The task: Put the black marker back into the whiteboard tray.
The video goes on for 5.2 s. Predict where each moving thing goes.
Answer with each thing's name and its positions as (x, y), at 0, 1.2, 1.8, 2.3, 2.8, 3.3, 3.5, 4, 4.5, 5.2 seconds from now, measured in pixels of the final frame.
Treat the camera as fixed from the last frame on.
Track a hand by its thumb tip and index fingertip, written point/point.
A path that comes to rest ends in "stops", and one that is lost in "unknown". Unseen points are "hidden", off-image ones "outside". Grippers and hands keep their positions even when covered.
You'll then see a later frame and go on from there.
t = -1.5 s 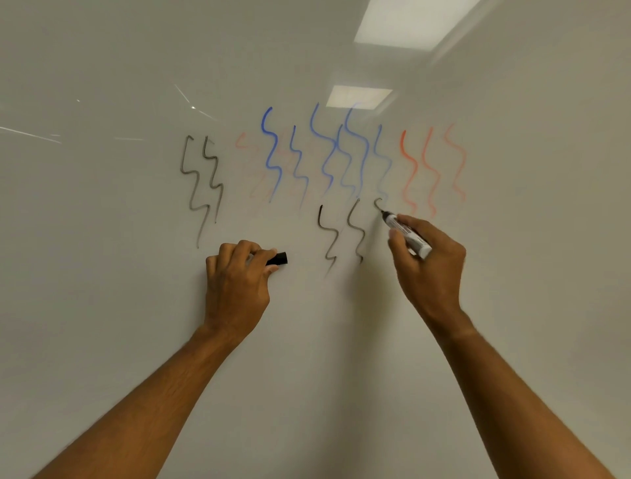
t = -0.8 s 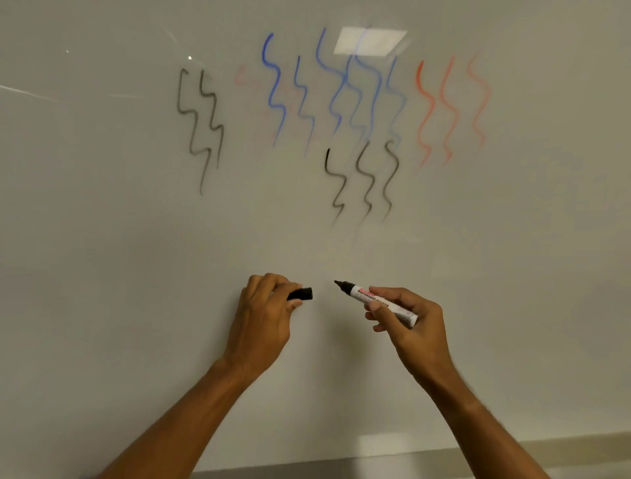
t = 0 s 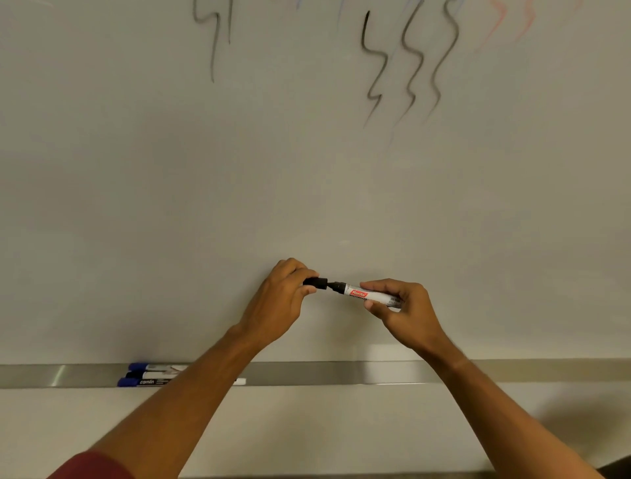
black marker with red label: (367, 295) (334, 325) (295, 334) (250, 355) (220, 363) (218, 368) (217, 371) (217, 373) stops
black marker cap: (317, 282) (306, 323) (266, 337) (223, 359) (197, 365) (194, 368) (195, 371) (195, 373) stops
left hand: (308, 286)/(313, 277) (303, 325)/(306, 316) (262, 340)/(260, 326) (217, 361)/(209, 351) (186, 384)/(190, 360) (187, 385)/(193, 360) (188, 384)/(192, 360) (187, 383)/(192, 369) (188, 384)/(192, 365) (217, 388)/(205, 342)
right hand: (366, 303)/(360, 288) (341, 330)/(337, 317) (327, 333)/(324, 326) (284, 349)/(283, 345) (251, 360)/(250, 356) (249, 368)/(248, 363) (249, 371)/(247, 367) (250, 372)/(246, 369) (248, 372)/(245, 368) (222, 384)/(254, 345)

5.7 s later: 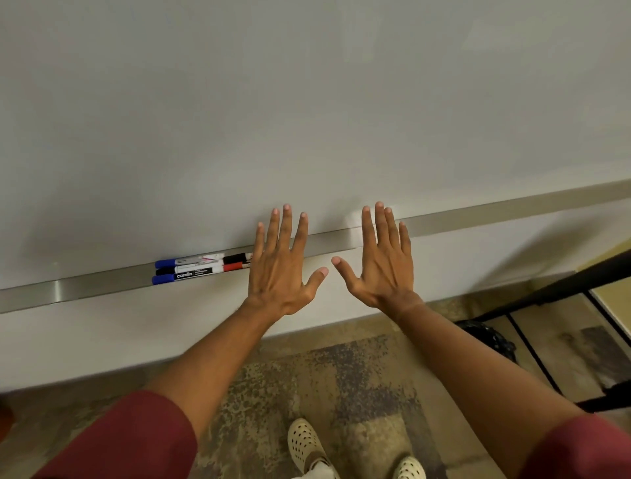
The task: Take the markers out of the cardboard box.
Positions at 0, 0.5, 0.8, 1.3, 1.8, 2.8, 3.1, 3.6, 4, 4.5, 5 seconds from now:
left hand: (326, 266)/(301, 214) (525, 284)/(511, 211) outside outside outside outside outside outside outside outside outside
right hand: (337, 255)/(368, 210) (546, 276)/(619, 226) outside outside outside outside outside outside outside outside outside

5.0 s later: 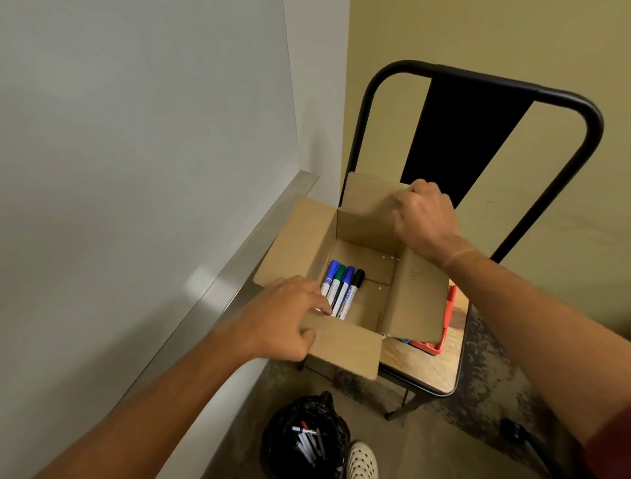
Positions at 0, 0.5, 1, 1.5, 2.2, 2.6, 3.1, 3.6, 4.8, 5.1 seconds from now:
black-capped white marker: (351, 293) (351, 293) (351, 293) (333, 302) (260, 288) (248, 297) (232, 298) (231, 297) (227, 298) (222, 300)
blue marker with black label: (342, 290) (342, 290) (342, 290) (342, 290) (342, 290) (342, 290) (336, 287) (338, 271) (269, 285) (266, 287)
green-capped white marker: (335, 286) (335, 286) (335, 286) (335, 286) (335, 286) (335, 286) (335, 286) (335, 286) (347, 293) (349, 291)
left hand: (318, 329)/(335, 309) (329, 325)/(335, 305) (330, 291)/(325, 265) (266, 259)/(297, 260) (282, 243)/(312, 252) (289, 248)/(308, 248) (272, 254)/(295, 253) (271, 255)/(294, 254) stops
right hand: (400, 208)/(403, 196) (397, 229)/(393, 222) (360, 250)/(356, 250) (348, 296)/(354, 288) (299, 279)/(301, 275) (307, 259)/(303, 267) (330, 293)/(342, 286) (335, 264)/(344, 268) (345, 279)/(350, 279) (346, 289)/(354, 285)

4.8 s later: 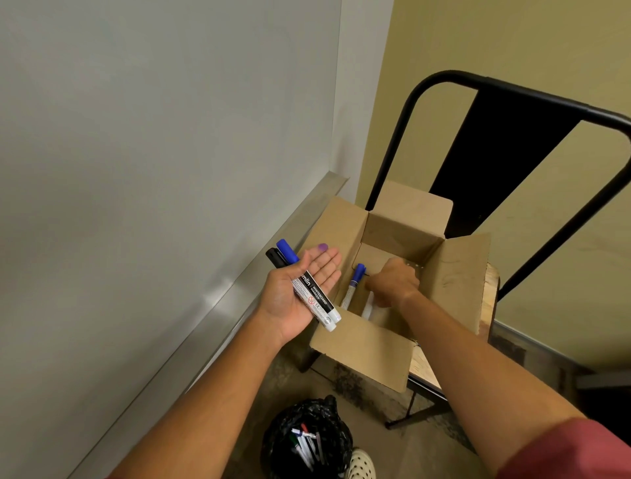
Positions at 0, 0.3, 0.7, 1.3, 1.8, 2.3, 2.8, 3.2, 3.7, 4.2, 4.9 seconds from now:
black-capped white marker: (301, 289) (296, 291) (304, 288) (303, 288) (296, 288) (296, 291) (320, 290) (324, 300) (324, 309) (315, 337) outside
blue marker with black label: (309, 281) (306, 283) (313, 280) (312, 279) (303, 280) (304, 283) (327, 278) (327, 283) (323, 289) (309, 305) outside
green-capped white marker: (372, 297) (372, 295) (370, 248) (319, 272) (311, 272) (311, 276) (334, 271) (335, 276) (331, 282) (316, 296) outside
blue-capped white marker: (353, 285) (353, 285) (353, 285) (353, 285) (352, 286) (366, 274) (350, 261) (342, 268) (337, 271) (321, 282) (159, 468)
left hand: (313, 255)/(331, 251) (310, 257)/(327, 253) (316, 254)/(334, 251) (316, 252)/(331, 247) (311, 257)/(325, 247) (311, 259)/(326, 252) (336, 249)/(352, 242) (341, 259)/(351, 245) (339, 266)/(346, 248) (324, 273)/(331, 256) (146, 477)/(155, 416)
right hand: (371, 282)/(377, 283) (370, 292)/(378, 290) (361, 236)/(369, 235) (321, 255)/(319, 259) (347, 288)/(362, 285) (364, 271)/(373, 273) (345, 265)/(349, 265) (337, 273)/(334, 267) (334, 275)/(328, 266) (321, 304)/(329, 244) outside/(193, 378)

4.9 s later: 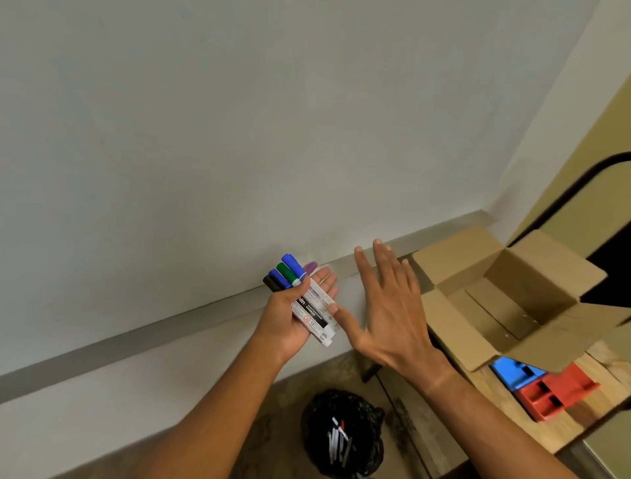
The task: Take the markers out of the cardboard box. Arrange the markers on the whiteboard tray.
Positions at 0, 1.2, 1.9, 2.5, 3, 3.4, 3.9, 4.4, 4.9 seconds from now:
black-capped white marker: (297, 310) outside outside outside outside outside outside outside outside
blue marker with black label: (303, 303) outside outside outside outside outside outside outside outside
green-capped white marker: (307, 295) outside outside outside outside outside outside outside outside
blue-capped white marker: (313, 286) outside outside outside outside outside outside outside outside
left hand: (310, 282)/(318, 267) outside outside outside outside outside outside outside outside
right hand: (328, 302)/(356, 246) outside outside outside outside outside outside outside outside

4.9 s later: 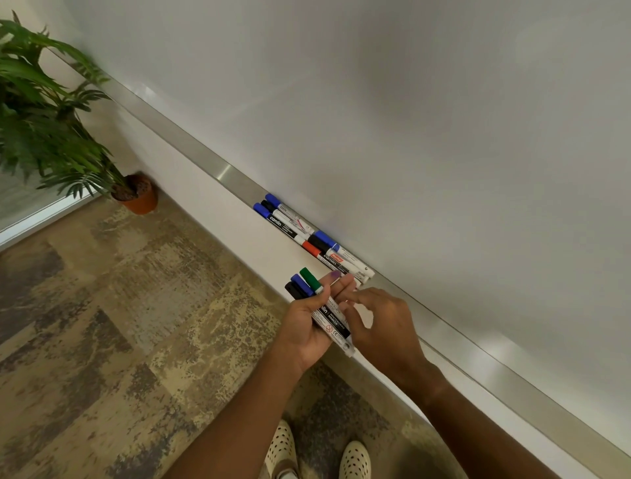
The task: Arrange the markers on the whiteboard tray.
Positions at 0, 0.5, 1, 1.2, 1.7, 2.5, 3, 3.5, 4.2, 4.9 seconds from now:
black-capped white marker: (318, 319) (337, 328) (332, 332) (331, 333) (334, 334) (343, 329) (332, 332) (336, 332) (348, 328) (394, 300)
blue marker with black label: (322, 311) (344, 319) (336, 324) (336, 325) (339, 326) (355, 314) (400, 301) (396, 303) (404, 308) hidden
green-capped white marker: (328, 301) (351, 309) (392, 304) (392, 310) (391, 309) (396, 311) stops
left hand: (329, 288)/(341, 277) (351, 296)/(364, 286) (342, 303)/(353, 292) (343, 304)/(353, 292) (348, 305)/(357, 293) (358, 299)/(365, 287) (345, 303)/(354, 290) (351, 305)/(358, 290) (361, 300)/(369, 287) (372, 317)/(347, 271)
right hand: (340, 303)/(338, 292) (351, 311)/(344, 303) (397, 305)/(391, 301) (397, 308)/(392, 303) (395, 307)/(390, 304) (369, 319)/(362, 311) (414, 309)/(409, 308) (404, 316)/(405, 306) (356, 339)/(349, 326) (410, 310)/(403, 308)

